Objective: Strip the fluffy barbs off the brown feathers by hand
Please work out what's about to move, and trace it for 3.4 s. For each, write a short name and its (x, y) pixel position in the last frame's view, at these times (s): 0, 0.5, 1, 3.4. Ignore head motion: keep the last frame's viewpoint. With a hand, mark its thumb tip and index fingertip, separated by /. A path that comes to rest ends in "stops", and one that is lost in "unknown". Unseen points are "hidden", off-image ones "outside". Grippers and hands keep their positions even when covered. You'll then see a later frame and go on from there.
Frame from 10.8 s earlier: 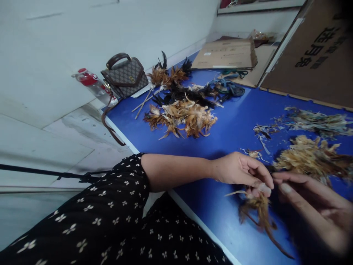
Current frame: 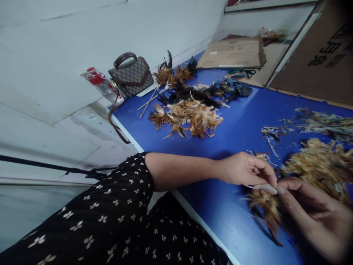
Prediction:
small bunch of brown feathers: (265, 202) (267, 198) (261, 196) (271, 188)
left hand: (275, 207)/(274, 187) (277, 198)/(269, 181) (274, 204)/(269, 187) (275, 195)/(280, 190)

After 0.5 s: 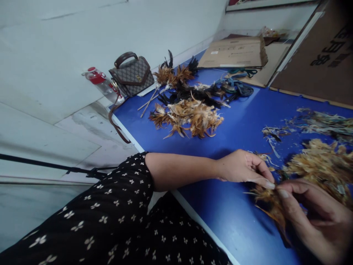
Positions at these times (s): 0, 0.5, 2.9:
small bunch of brown feathers: (268, 199) (262, 197) (272, 189)
left hand: (278, 199)/(271, 182) (275, 205)/(270, 188) (276, 196)/(281, 191)

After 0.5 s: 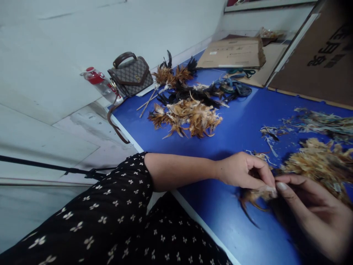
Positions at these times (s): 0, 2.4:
small bunch of brown feathers: (260, 195) (270, 188)
left hand: (273, 203)/(268, 187) (274, 194)/(279, 189)

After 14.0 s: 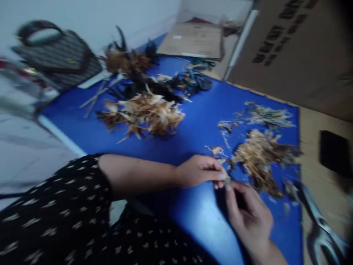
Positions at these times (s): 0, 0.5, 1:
small bunch of brown feathers: (227, 181) (222, 173) (225, 180)
left hand: (230, 179)/(223, 180) (226, 165)/(218, 165) (228, 185)/(222, 177)

